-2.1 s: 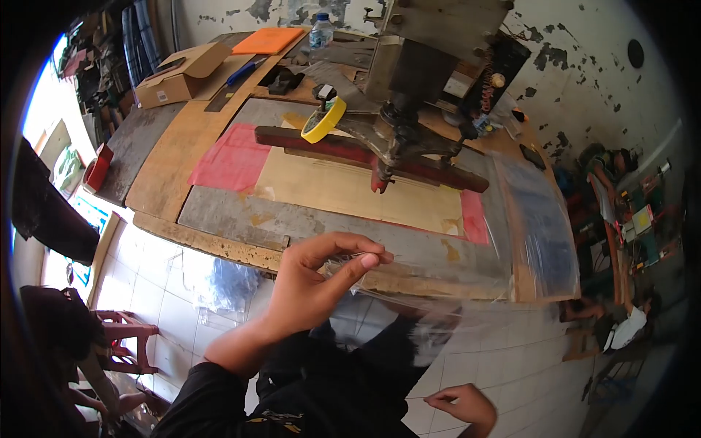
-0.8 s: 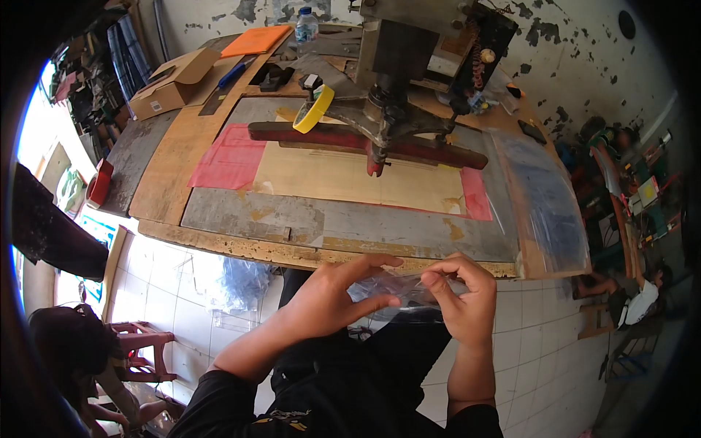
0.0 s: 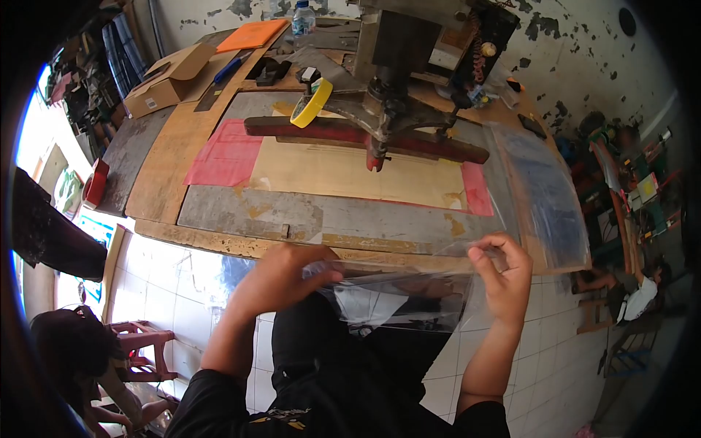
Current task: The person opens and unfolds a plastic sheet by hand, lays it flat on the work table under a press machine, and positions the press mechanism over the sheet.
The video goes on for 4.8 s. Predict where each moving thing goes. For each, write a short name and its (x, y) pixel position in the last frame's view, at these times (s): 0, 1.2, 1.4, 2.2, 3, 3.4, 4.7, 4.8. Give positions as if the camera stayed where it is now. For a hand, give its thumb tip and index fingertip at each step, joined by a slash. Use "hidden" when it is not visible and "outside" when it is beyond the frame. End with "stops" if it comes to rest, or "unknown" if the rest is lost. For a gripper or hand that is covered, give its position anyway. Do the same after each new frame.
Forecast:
clear plastic sheet: (403, 293) (386, 259) (385, 259) (389, 258) (391, 256) (394, 268) (393, 261) (394, 261)
left hand: (340, 279)/(337, 266) (336, 238)/(337, 216) (331, 238)/(341, 221) (374, 288)/(370, 236) (378, 278)/(370, 223) (375, 267)/(363, 213) stops
right hand: (472, 248)/(475, 247) (462, 240)/(453, 223) (463, 246)/(451, 227) (399, 267)/(421, 231) (424, 257)/(451, 221) (444, 261)/(460, 227) (469, 241)/(485, 241) (473, 241)/(486, 239)

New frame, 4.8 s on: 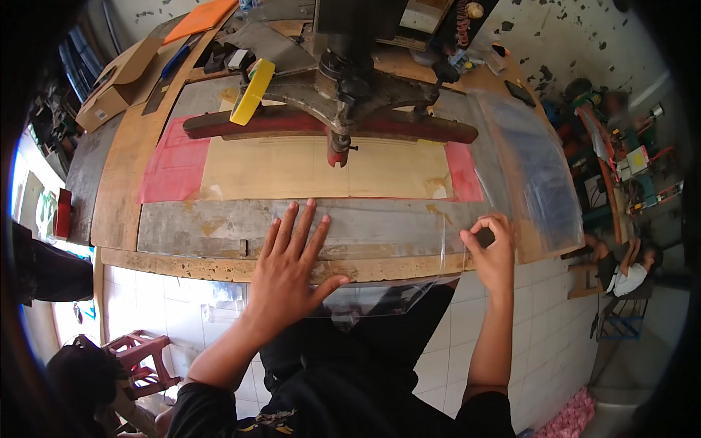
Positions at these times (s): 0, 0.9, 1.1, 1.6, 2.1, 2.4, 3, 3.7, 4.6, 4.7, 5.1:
clear plastic sheet: (370, 268) (361, 268) (364, 269) (360, 265) (360, 271) (366, 276) (406, 355) (364, 289) (377, 325) (377, 329) (371, 339)
left hand: (344, 279)/(325, 217) (337, 279)/(316, 219) (369, 288)/(356, 229) (381, 288)/(377, 239) (332, 288)/(316, 238) (335, 287)/(312, 236) (411, 325)/(397, 231) (323, 237)/(311, 206) (390, 316)/(390, 303) (387, 318)/(391, 301) (382, 324)/(386, 306)
right hand: (461, 235)/(476, 232) (415, 262)/(441, 225) (415, 261)/(439, 225) (423, 259)/(440, 224) (441, 268)/(465, 241) (438, 288)/(446, 277) (501, 344)/(511, 328) (422, 246)/(426, 225) (401, 322)/(418, 311) (401, 324)/(408, 313) (396, 329)/(406, 309)

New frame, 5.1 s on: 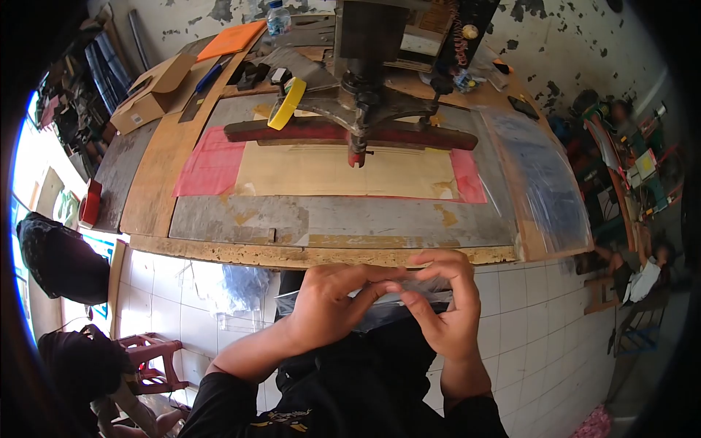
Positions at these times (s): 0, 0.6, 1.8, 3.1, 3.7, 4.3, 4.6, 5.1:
clear plastic sheet: (381, 301) (380, 290) (378, 270) (369, 253) (378, 254) (381, 255) (380, 257) (387, 250)
left hand: (392, 289)/(395, 272) (372, 251)/(370, 252) (351, 257)/(324, 212) (314, 255)/(302, 224) (318, 237)/(308, 235) (315, 231)/(300, 232) (332, 244)/(330, 214) (374, 267)/(364, 216)
right hand: (403, 292)/(412, 271) (406, 268)/(413, 257) (406, 265)/(413, 231) (422, 255)/(438, 221) (424, 254)/(439, 221) (424, 254)/(440, 220) (423, 254)/(441, 220) (438, 253)/(459, 221)

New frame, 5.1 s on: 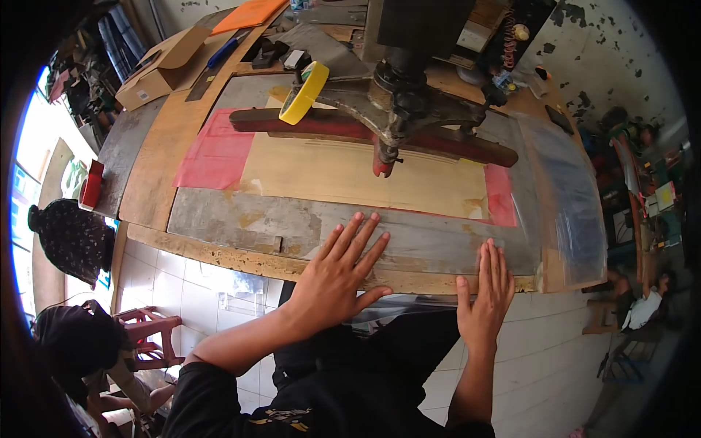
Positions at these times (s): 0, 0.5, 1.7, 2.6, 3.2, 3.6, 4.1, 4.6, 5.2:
clear plastic sheet: (405, 272) (405, 274) (413, 273) (410, 280) (393, 295) (185, 316) (217, 298) (230, 288) hidden
left hand: (389, 291)/(385, 234) (387, 288)/(389, 236) (400, 297)/(394, 236) (377, 286)/(356, 222) (316, 313)/(315, 292) (144, 331)/(143, 328) (192, 296)/(189, 293) (204, 270)/(200, 266) (274, 327)/(273, 325)
right hand: (458, 279)/(486, 246) (388, 281)/(411, 234) (462, 274)/(492, 240) (436, 274)/(453, 257) (472, 282)/(484, 271) (462, 273)/(465, 272) (458, 283)/(461, 283) (452, 289)/(455, 288) (448, 286)/(453, 282)

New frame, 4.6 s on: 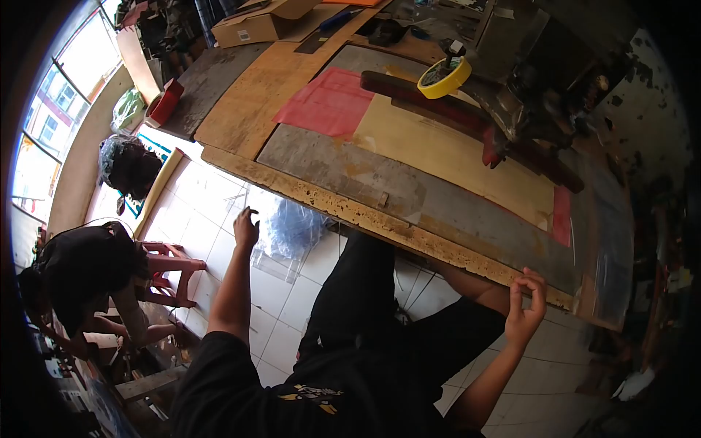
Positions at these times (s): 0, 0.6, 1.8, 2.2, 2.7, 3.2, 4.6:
left hand: (259, 220)/(255, 214) (309, 294)/(307, 293) (464, 250)/(470, 200) (460, 244)/(467, 198) (437, 177)/(432, 138) (444, 183)/(437, 139) (438, 199)/(437, 149)
right hand: (515, 283)/(517, 283) (512, 280)/(517, 277) (479, 278)/(504, 280) (474, 276)/(502, 282) (466, 269)/(507, 280) (470, 266)/(508, 276) (477, 273)/(512, 279)

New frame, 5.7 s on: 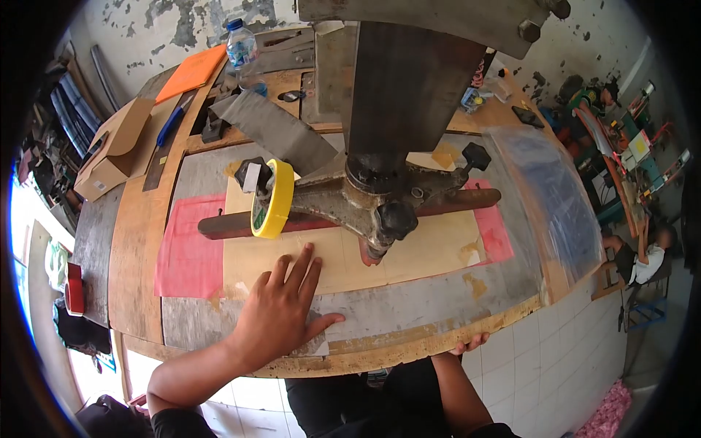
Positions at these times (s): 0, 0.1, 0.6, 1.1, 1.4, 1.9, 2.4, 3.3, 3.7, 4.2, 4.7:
left hand: (336, 319)/(313, 261) (336, 318)/(312, 261) (337, 317)/(313, 261) (333, 310)/(314, 260) (234, 255)/(237, 255) (229, 235)/(215, 216) (230, 234)/(214, 216) unknown

